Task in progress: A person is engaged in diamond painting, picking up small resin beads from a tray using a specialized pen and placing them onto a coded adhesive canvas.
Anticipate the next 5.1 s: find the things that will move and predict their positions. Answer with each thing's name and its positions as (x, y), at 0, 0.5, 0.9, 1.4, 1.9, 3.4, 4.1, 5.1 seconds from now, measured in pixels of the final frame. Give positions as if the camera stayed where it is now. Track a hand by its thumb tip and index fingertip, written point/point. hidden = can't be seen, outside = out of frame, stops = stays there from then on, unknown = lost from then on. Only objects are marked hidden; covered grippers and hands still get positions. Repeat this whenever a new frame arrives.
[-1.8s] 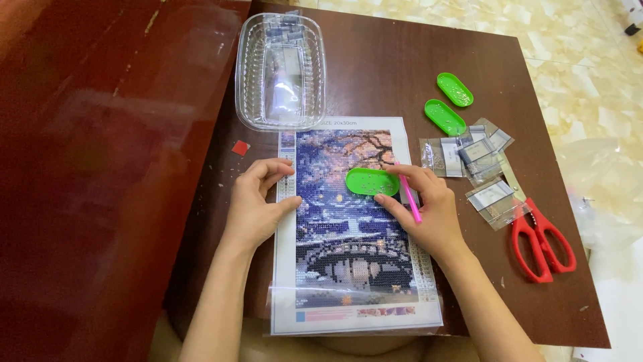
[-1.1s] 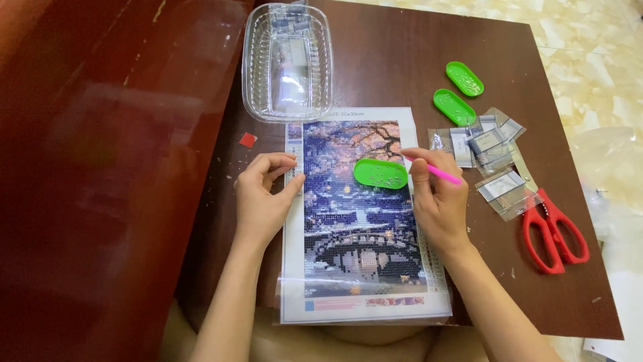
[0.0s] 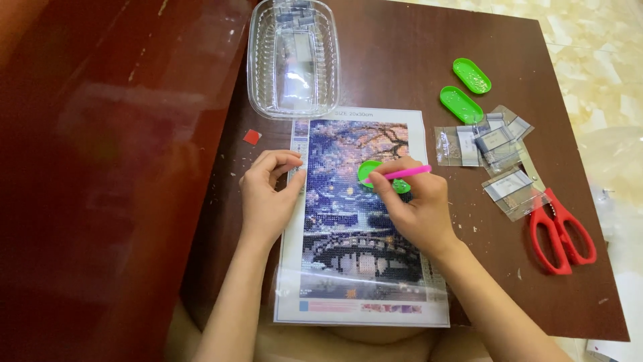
pink diamond painting pen: (399, 174) (385, 183) (369, 186) (422, 183) (427, 190) (473, 222) (472, 215) (468, 215)
green oval bead tray: (384, 176) (384, 176) (384, 176) (385, 178) (391, 183) (435, 216) (441, 217) (446, 224)
left hand: (304, 173)/(303, 164) (303, 173)/(301, 165) (304, 173)/(302, 165) (307, 175)/(306, 166) (324, 175)/(326, 154) (279, 185)/(262, 156) (271, 178)/(260, 165) (272, 184)/(272, 182)
right hand: (370, 176)/(371, 179) (359, 184)/(360, 186) (352, 182)/(353, 190) (394, 179)/(397, 161) (390, 200)/(407, 168) (426, 229)/(454, 199) (427, 222)/(452, 194) (428, 227)/(454, 200)

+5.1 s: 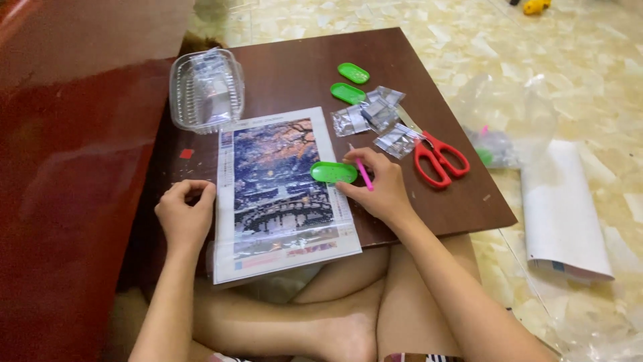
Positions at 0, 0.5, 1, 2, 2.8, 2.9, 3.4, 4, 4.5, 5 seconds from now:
pink diamond painting pen: (362, 169) (363, 171) (374, 170) (372, 171) (365, 171) (366, 172) (368, 158) (357, 157) stops
left hand: (211, 190)/(210, 189) (209, 189)/(208, 185) (213, 187)/(214, 185) (216, 187)/(217, 187) (307, 202)/(288, 182) (305, 201)/(287, 182) (305, 200)/(289, 184) (300, 199)/(290, 185) stops
right hand: (336, 188)/(348, 161) (335, 189)/(347, 162) (344, 186)/(357, 157) (346, 188)/(354, 159) (348, 185)/(349, 160) (347, 185)/(349, 161) (354, 153)/(347, 136) (339, 157)/(340, 160) stops

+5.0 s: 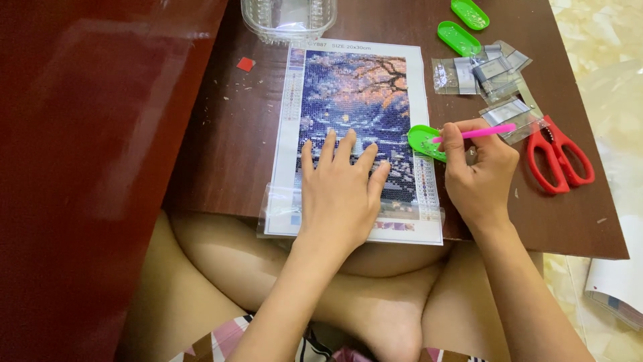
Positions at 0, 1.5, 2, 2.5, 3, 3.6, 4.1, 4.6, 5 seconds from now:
pink diamond painting pen: (474, 134) (467, 115) (433, 113) (409, 119) (410, 120) (476, 127) (470, 128) (432, 122) (427, 124)
right hand: (448, 128)/(445, 135) (445, 106)/(436, 127) (407, 101)/(400, 121) (383, 112)/(380, 128) (376, 116)/(381, 125) (445, 118)/(440, 135) (441, 120)/(436, 136) (403, 116)/(400, 132) (399, 117)/(398, 135)

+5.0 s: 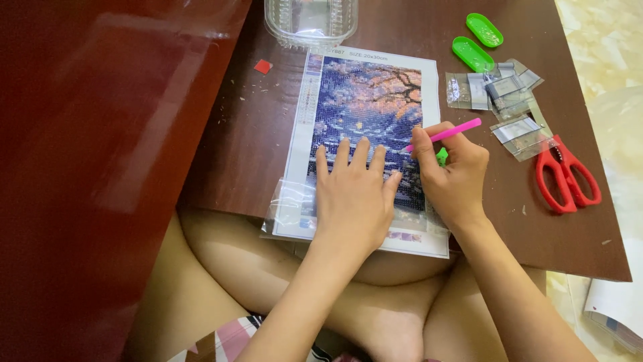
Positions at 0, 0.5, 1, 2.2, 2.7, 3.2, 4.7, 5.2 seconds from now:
pink diamond painting pen: (443, 136) (499, 132) (503, 139) (477, 137) (457, 136) (504, 133) (479, 147) (472, 137)
right hand: (415, 127)/(413, 144) (470, 122)/(466, 128) (478, 130)/(472, 141) (445, 127)/(439, 142) (428, 128)/(424, 142) (477, 124)/(469, 132) (451, 134)/(441, 149) (444, 127)/(439, 141)

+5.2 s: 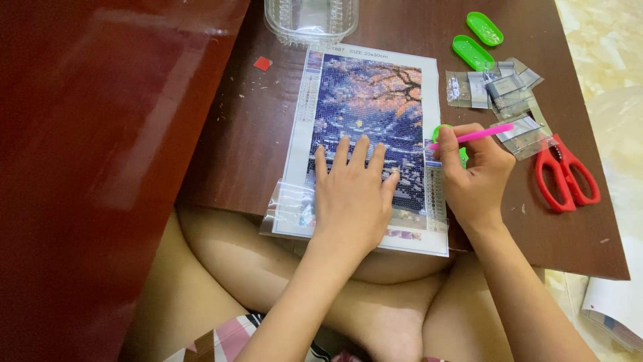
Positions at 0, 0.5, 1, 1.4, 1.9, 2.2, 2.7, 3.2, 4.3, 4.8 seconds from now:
pink diamond painting pen: (471, 137) (465, 136) (526, 152) (501, 153) (491, 151) (488, 149) (421, 124) (434, 124) (433, 95) (427, 96)
green oval bead tray: (452, 148) (452, 148) (452, 148) (452, 148) (459, 141) (454, 141) (384, 117) (378, 105) stops
left hand: (395, 173)/(379, 150) (396, 171)/(380, 149) (407, 176)/(383, 141) (441, 176)/(415, 141) (372, 170)/(343, 155) (365, 173)/(344, 150) (364, 174)/(344, 152) (362, 172)/(340, 158) (366, 165)/(346, 155) (365, 164)/(347, 155)
right hand: (443, 126)/(438, 140) (434, 127)/(433, 140) (499, 132)/(493, 126) (484, 135)/(484, 128) (455, 154)/(478, 127) (451, 158)/(473, 128) (394, 143)/(399, 102) (404, 119)/(407, 95) (405, 90)/(399, 100) (398, 94)/(396, 105)

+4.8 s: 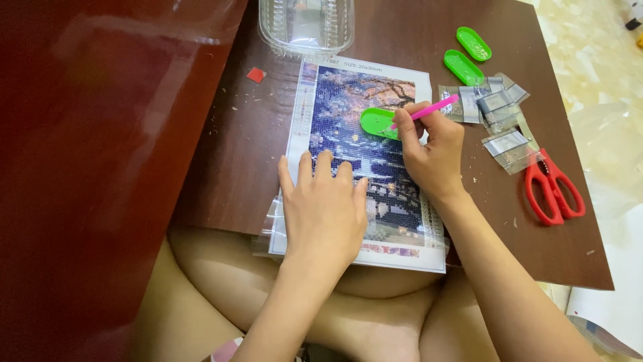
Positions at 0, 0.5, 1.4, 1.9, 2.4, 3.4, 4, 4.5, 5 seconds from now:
pink diamond painting pen: (425, 112) (424, 111) (382, 131) (367, 121) (446, 109) (423, 116) (417, 113) (422, 112) (395, 130)
right hand: (397, 109)/(393, 120) (396, 109)/(393, 120) (352, 131)/(352, 137) (343, 129)/(348, 134) (419, 102)/(412, 109) (394, 111)/(393, 121) (389, 111)/(389, 119) (393, 108)/(392, 116) (364, 131)/(363, 141)

